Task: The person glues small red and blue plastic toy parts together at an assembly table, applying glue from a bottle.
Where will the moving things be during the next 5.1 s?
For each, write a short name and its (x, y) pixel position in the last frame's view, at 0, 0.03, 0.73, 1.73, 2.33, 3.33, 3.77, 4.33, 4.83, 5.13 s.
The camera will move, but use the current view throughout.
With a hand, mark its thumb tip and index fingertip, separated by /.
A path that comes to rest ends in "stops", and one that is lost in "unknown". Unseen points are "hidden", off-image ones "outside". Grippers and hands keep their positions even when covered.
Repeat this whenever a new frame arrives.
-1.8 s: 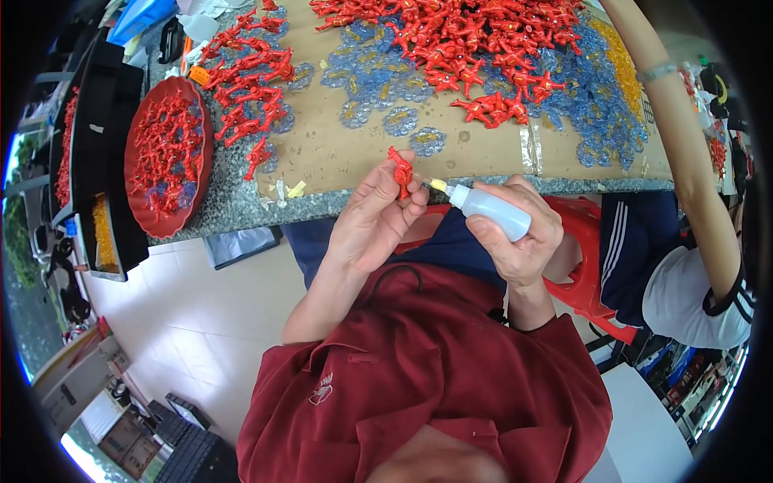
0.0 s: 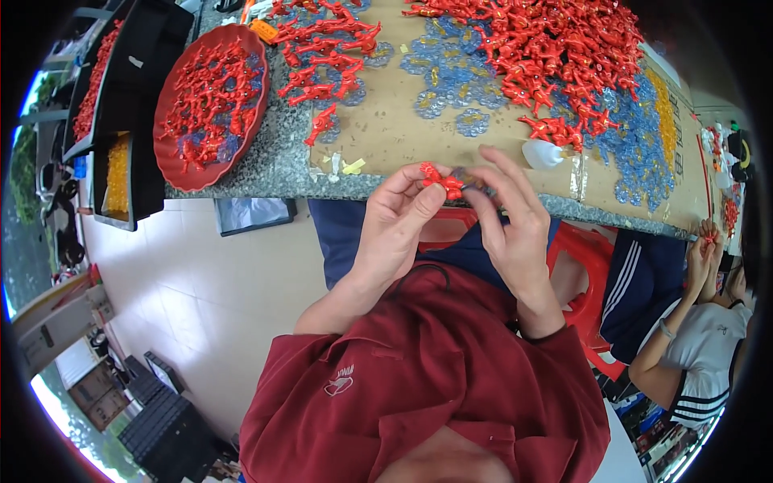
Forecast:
white glue bottle: (542, 153) (542, 153) (542, 153) (542, 153) (542, 153) (542, 153) (542, 153) (566, 182) (566, 176) (572, 178)
red toy figure: (443, 182) (444, 182) (456, 201) (461, 223) (467, 220) (376, 115) stops
translucent blue toy base: (473, 185) (473, 186) (484, 215) (479, 240) (484, 237) hidden hidden (378, 118) stops
red toy figure: hidden hidden hidden hidden hidden hidden hidden hidden (575, 107) (610, 240)
left hand: (434, 189)/(440, 168) (433, 189)/(440, 168) (454, 206)/(455, 187) (459, 224)/(458, 216) (469, 219)/(477, 213) (390, 127)/(380, 98) (421, 138)/(417, 105) (511, 101)/(517, 89) (559, 133)/(572, 121) (569, 244)/(595, 247)
right hand: (477, 190)/(481, 168) (476, 196)/(481, 171) (493, 211)/(486, 196) (479, 241)/(488, 221) (486, 243)/(493, 226) (497, 218)/(499, 201) (552, 192)/(577, 181) (542, 185)/(562, 171) (545, 177)/(564, 161) (549, 177)/(563, 159)

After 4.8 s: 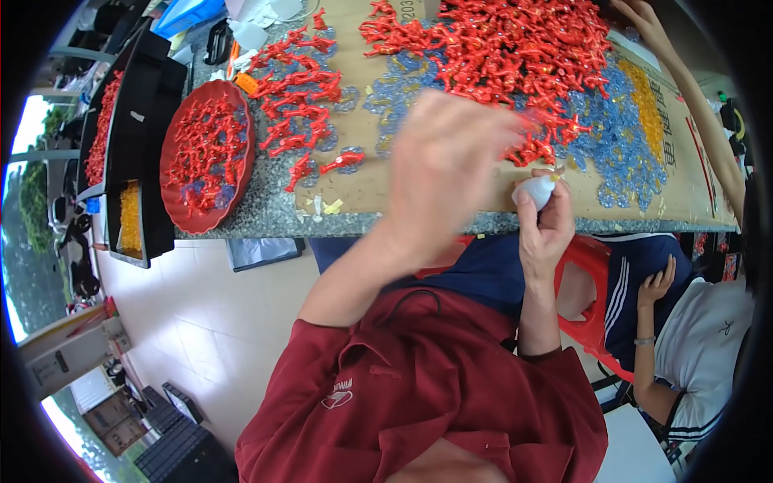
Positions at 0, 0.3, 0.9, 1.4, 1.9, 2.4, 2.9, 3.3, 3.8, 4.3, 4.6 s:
white glue bottle: (536, 192) (541, 193) (511, 223) (521, 216) (525, 210) (523, 217) (517, 219) (520, 222) (503, 235) (536, 231) (531, 249)
red toy figure: (522, 123) (571, 254) (471, 229) (315, 187) (195, 161) (270, 162) (322, 177) (366, 191) (419, 208) (111, 136) (355, 211)
left hand: (509, 153)/(520, 138) (528, 263)/(553, 263) (469, 233)/(473, 205) (299, 98)/(286, 80) (212, 156)/(203, 149) (275, 172)/(259, 139) (226, 164)/(222, 142) (293, 88)/(300, 65) (402, 205)/(427, 182) (106, 141)/(112, 125) (325, 212)/(347, 165)
right hand: (520, 194)/(538, 176) (524, 194)/(538, 173) (485, 217)/(504, 198) (503, 211)/(519, 191) (516, 210)/(531, 184) (518, 217)/(529, 191) (508, 220)/(520, 194) (508, 224)/(521, 199) (485, 243)/(504, 211) (523, 235)/(535, 208) (510, 254)/(534, 218)

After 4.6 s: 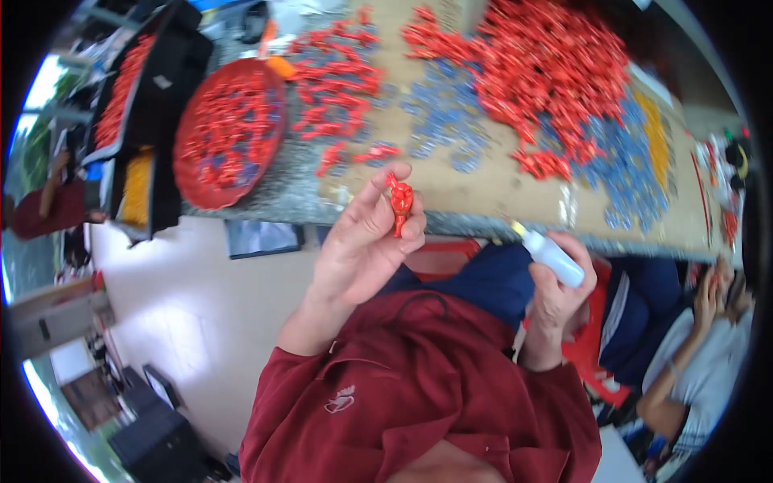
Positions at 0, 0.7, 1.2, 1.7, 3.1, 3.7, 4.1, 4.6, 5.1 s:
white glue bottle: (552, 257) (535, 263) (541, 268) (542, 266) (508, 183) stops
red toy figure: (400, 202) (462, 230) (468, 235) (470, 234) hidden (502, 241) (493, 259) (492, 252) (492, 260)
translucent blue toy base: hidden hidden hidden hidden (593, 196) (525, 235) (513, 276) (521, 265) (509, 272)
left hand: (373, 198)/(395, 157) (452, 226)/(476, 203) (458, 229)/(481, 205) (462, 231)/(481, 204) unknown
right hand: (530, 262)/(553, 232) (510, 270)/(531, 241) (516, 273)/(534, 245) (519, 272)/(536, 246) (585, 200)/(596, 186) (532, 249)/(536, 226) (508, 300)/(519, 254) (532, 263)/(520, 255) (516, 268)/(509, 264)

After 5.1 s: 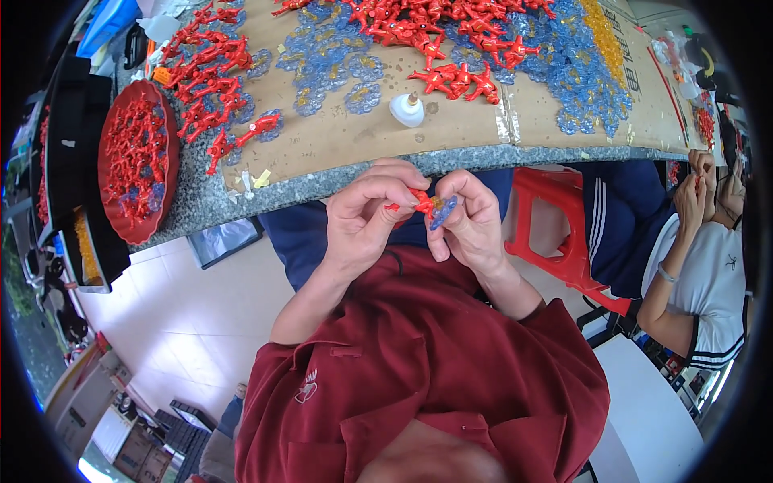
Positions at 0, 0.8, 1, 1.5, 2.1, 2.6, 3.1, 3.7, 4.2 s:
white glue bottle: (407, 110) (407, 110) (407, 110) (407, 110) (407, 110) (503, 131) (463, 139) (474, 188) (480, 190)
red toy figure: (419, 204) (414, 212) (413, 205) (266, 178) (250, 158) stops
translucent blue toy base: (443, 213) (430, 230) (432, 220) (306, 163) (277, 159) (259, 157) stops
red toy figure: hidden hidden (435, 80) (435, 80) (435, 80) (456, 82) (420, 152) (384, 164) (387, 162)
left hand: (411, 206)/(410, 198) (413, 221)/(410, 214) (414, 213)/(413, 207) (288, 182)/(275, 160) (264, 160)/(249, 147) (437, 98)/(447, 65) (409, 159)/(421, 134) (366, 160)/(387, 153) (368, 160)/(397, 145)
right hand: (450, 206)/(443, 202) (423, 238)/(435, 212) (423, 230)/(435, 205) (442, 188)/(449, 156) (414, 135)/(433, 99) (483, 136)/(507, 112) (437, 149)/(460, 115) (446, 198)/(466, 163) (451, 197)/(472, 165)

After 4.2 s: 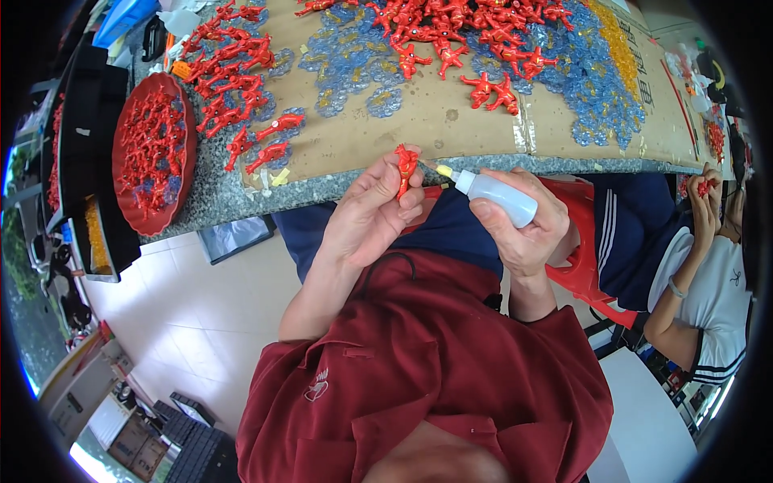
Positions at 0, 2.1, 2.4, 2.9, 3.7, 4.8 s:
white glue bottle: (496, 197) (444, 111) stops
red toy figure: (406, 165) (447, 185) (459, 183) (459, 188) (456, 194) (441, 215)
translucent blue toy base: hidden (543, 110) (504, 164) (483, 201) (482, 202) (457, 229)
left hand: (387, 163)/(415, 149) (432, 185)/(447, 176) (443, 179)/(460, 169) (444, 184)/(461, 175) (451, 199)/(452, 180) (438, 215)/(438, 211)
right hand: (468, 203)/(489, 172) (534, 118)/(546, 97) (492, 179)/(504, 139) (477, 215)/(482, 179) (481, 202)/(478, 182) (450, 238)/(459, 213)

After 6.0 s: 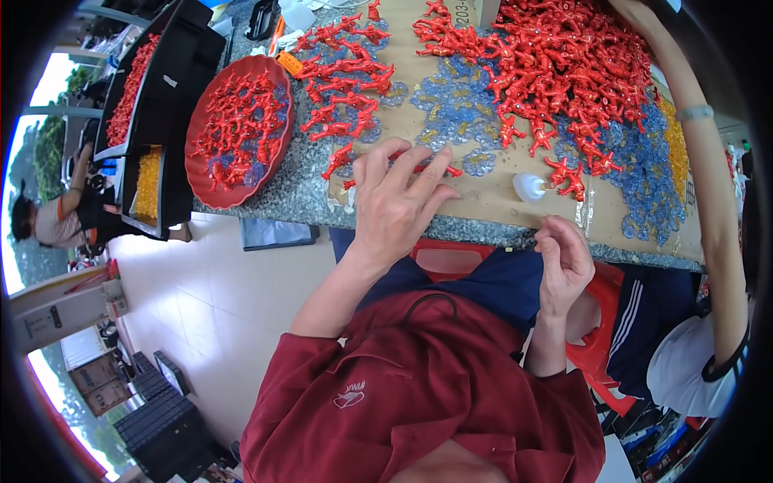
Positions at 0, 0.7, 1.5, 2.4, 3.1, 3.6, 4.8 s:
translucent blue toy base: (468, 225) (438, 171) stops
red figure on blue base: hidden hidden (363, 42) (574, 280) (576, 271) (581, 271) (591, 269)
left hand: (437, 184)/(446, 155) (354, 74)/(355, 63) (359, 38)/(363, 33) (569, 285)/(578, 272) (569, 266)/(572, 260) (574, 257)/(579, 259) (574, 275)/(583, 265)
right hand: (534, 237)/(547, 216) (511, 213)/(540, 179) (531, 216)/(554, 190) (581, 290)/(587, 280) (586, 280)/(582, 267) (591, 280)/(588, 267) (598, 287)/(595, 274)

